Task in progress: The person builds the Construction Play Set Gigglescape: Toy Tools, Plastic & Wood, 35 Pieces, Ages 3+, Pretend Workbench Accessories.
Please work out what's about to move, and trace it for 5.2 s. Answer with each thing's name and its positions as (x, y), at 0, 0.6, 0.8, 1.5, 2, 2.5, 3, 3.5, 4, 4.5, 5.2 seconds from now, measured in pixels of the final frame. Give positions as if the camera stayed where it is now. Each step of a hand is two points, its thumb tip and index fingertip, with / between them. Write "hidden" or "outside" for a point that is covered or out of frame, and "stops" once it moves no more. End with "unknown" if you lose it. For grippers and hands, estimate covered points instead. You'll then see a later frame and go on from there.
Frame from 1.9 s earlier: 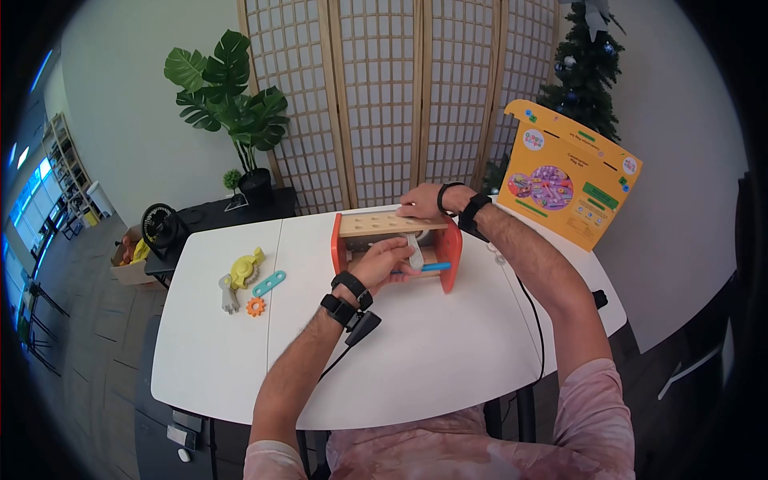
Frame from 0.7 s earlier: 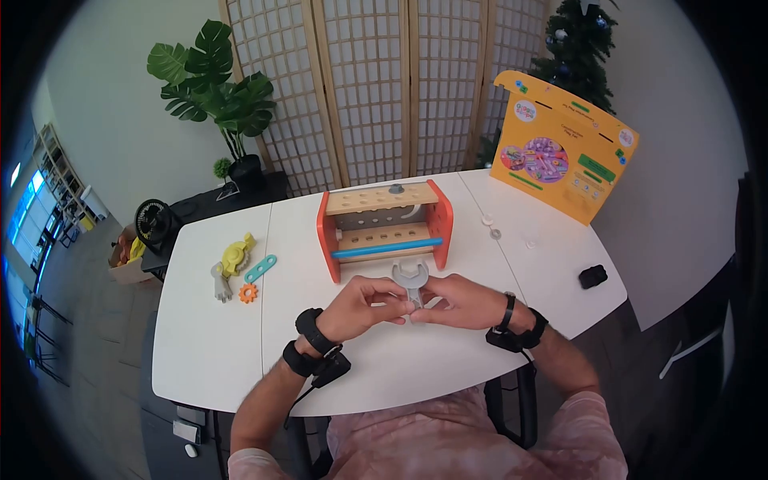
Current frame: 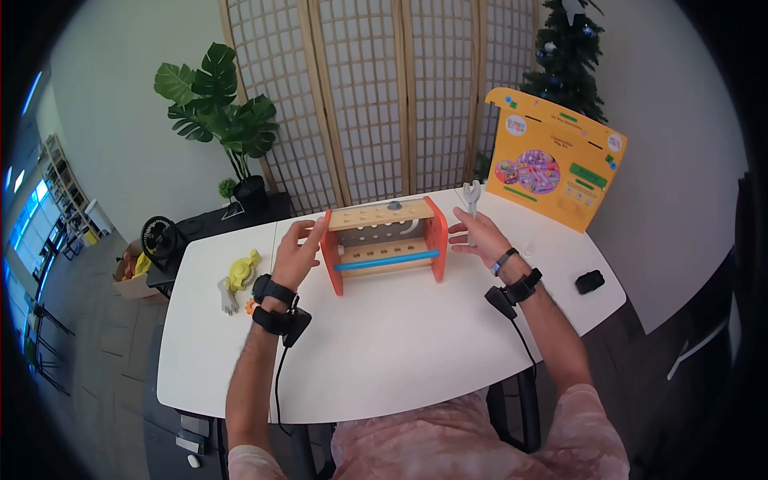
wooden toy workbench with red ends: (385, 240) (384, 224) (385, 232) (387, 242) stops
gray toy wrench: (472, 206) (458, 198) (467, 206) (468, 225) (463, 222) stops
left hand: (321, 216)/(318, 225) (332, 237)/(332, 224) (337, 265)/(330, 242) (341, 286)/(338, 268) (341, 281)/(338, 263) stops
right hand: (458, 203)/(453, 217) (437, 208)/(443, 215) (443, 223)/(455, 222) (445, 255)/(461, 240) (441, 255)/(444, 234) (440, 254)/(453, 239) (439, 252)/(449, 238) (438, 252)/(445, 238) stops

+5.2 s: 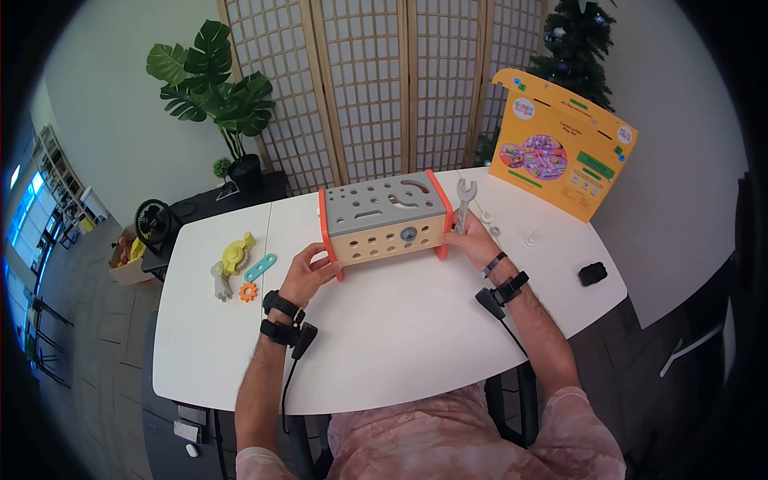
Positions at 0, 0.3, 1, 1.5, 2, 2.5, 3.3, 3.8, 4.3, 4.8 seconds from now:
gray toy wrench: (464, 205) (463, 205) (467, 205) (497, 212) (546, 205) (545, 208) (550, 210) (563, 216) (534, 237) (523, 263)
left hand: (340, 262)/(336, 246) (340, 263)/(335, 247) (336, 262)/(328, 246) (318, 272)/(311, 255) (324, 269)/(322, 247) (330, 271)/(327, 245) (310, 285)/(314, 268) (252, 287)/(245, 272) (252, 289)/(249, 278) (253, 292)/(250, 280)
right hand: (440, 233)/(443, 218) (441, 234)/(443, 218) (442, 235)/(449, 221) (476, 233)/(486, 226) (521, 216)/(530, 214) (520, 221)/(529, 219) (527, 224)/(536, 220) (539, 226)/(550, 224) (540, 243)/(543, 240) (531, 258)/(537, 249)

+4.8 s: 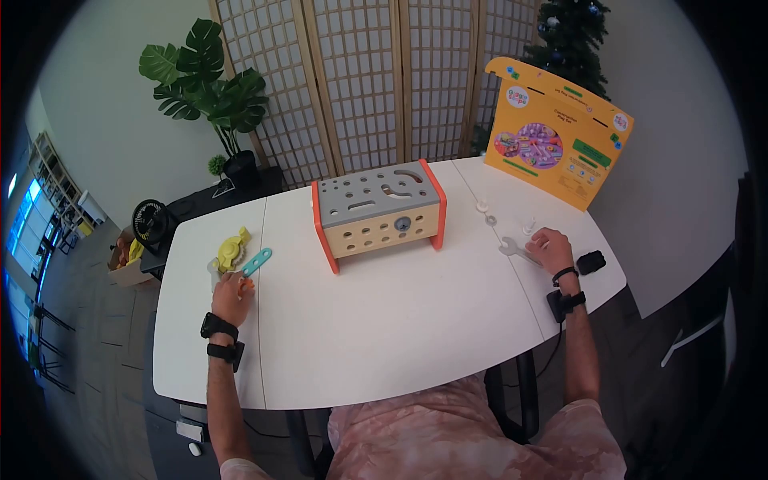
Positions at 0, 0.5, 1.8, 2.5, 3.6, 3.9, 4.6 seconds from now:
orange toy gear: (245, 286) hidden (334, 258) (355, 253) (367, 235) stops
white toy bolt: (528, 227) (527, 226) (446, 246) (424, 249) (371, 248) (372, 248) (367, 242)
left hand: (250, 287)/(246, 276) (249, 272)/(243, 260) (329, 257)/(325, 248) (351, 256)/(345, 246) (359, 240)/(355, 225) (345, 230)/(339, 210) (365, 251)/(348, 204)
right hand: (528, 248)/(534, 238) (524, 225)/(531, 217) (447, 259)/(440, 242) (437, 264)/(429, 242) (376, 257)/(372, 244) (379, 256)/(370, 241) (371, 249)/(375, 204)

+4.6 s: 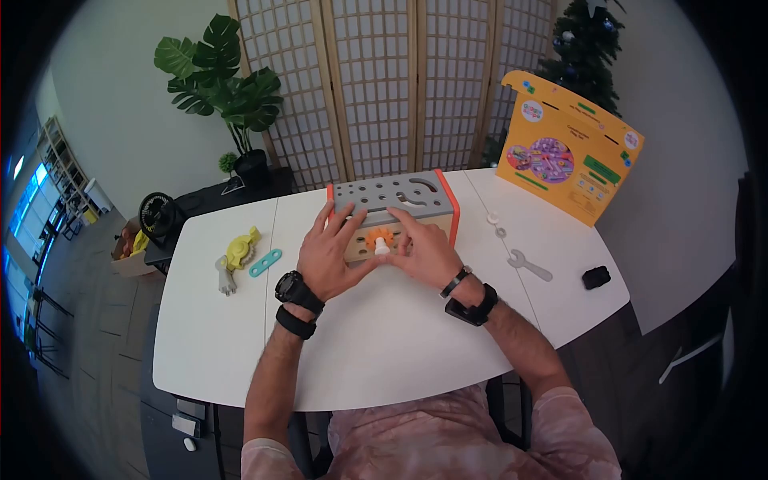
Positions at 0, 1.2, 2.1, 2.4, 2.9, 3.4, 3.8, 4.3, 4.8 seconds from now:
left hand: (379, 257)/(364, 210) (350, 248)/(365, 215) (358, 255)/(364, 228) (364, 262)/(364, 228) (365, 270)/(366, 228) (367, 273)/(365, 228) stops
right hand: (384, 256)/(391, 211) (438, 209)/(437, 187) (455, 231)/(440, 213) (454, 234)/(439, 215) (424, 261)/(416, 256) (432, 256)/(421, 249) stops

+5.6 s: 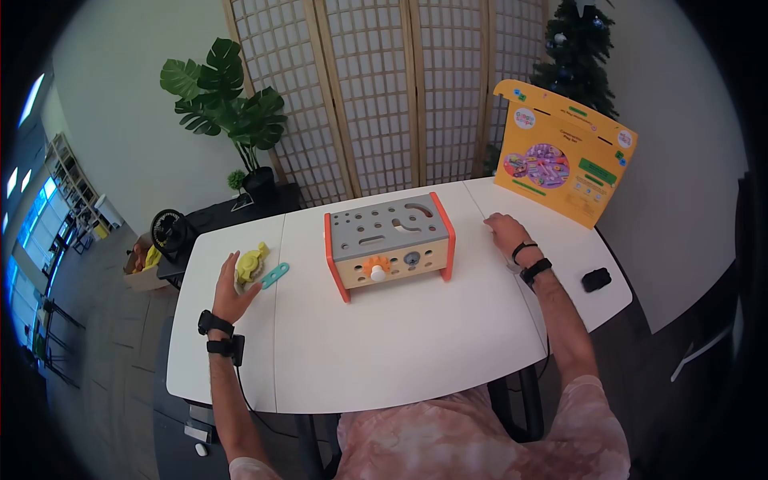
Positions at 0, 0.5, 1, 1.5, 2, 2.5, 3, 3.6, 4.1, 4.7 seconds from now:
white toy bolt: (488, 223) (467, 214) (439, 203) (432, 219) stops
left hand: (257, 283)/(237, 249) (269, 283)/(259, 257) (339, 240)/(343, 220) (340, 242)/(352, 225) stops
right hand: (498, 227)/(485, 217) (493, 214)/(485, 209) (443, 209)/(440, 193) (435, 225)/(436, 213) (432, 221)/(432, 211) (431, 219)/(439, 213) (431, 222)/(436, 213) (432, 230)/(441, 213) (436, 231)/(435, 211) (431, 226)/(436, 211)

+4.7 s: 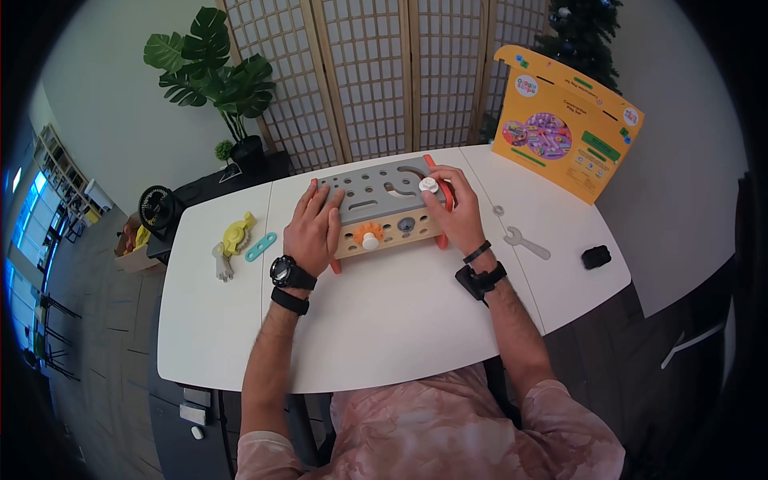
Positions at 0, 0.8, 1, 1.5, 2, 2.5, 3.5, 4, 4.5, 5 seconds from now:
orange toy gear: (368, 234) (368, 234) (368, 234) (368, 234) (369, 234) (369, 234) (371, 233) (380, 220) (389, 212) (394, 207)
white toy bolt: (370, 241) (370, 241) (370, 241) (370, 241) (370, 241) (372, 242) (373, 240) (385, 226) (396, 214) (401, 209)
white toy bolt: (428, 185) (429, 186) (429, 186) (429, 186) (428, 186) (429, 185) (429, 184) (419, 161) (414, 149) (412, 144)
yellow toy saw with gray arm: (234, 239) (234, 239) (234, 239) (231, 239) (269, 152) (321, 157) (318, 167) (321, 164) (332, 163) (339, 159)
right hand: (427, 191)/(433, 175) (421, 198)/(434, 168) (421, 197)/(433, 168) (423, 198)/(433, 170) (416, 204)/(430, 161) (416, 203)/(429, 165) (433, 178)/(431, 157) (434, 145)/(418, 138) (423, 135)/(409, 148) (420, 129)/(408, 142)

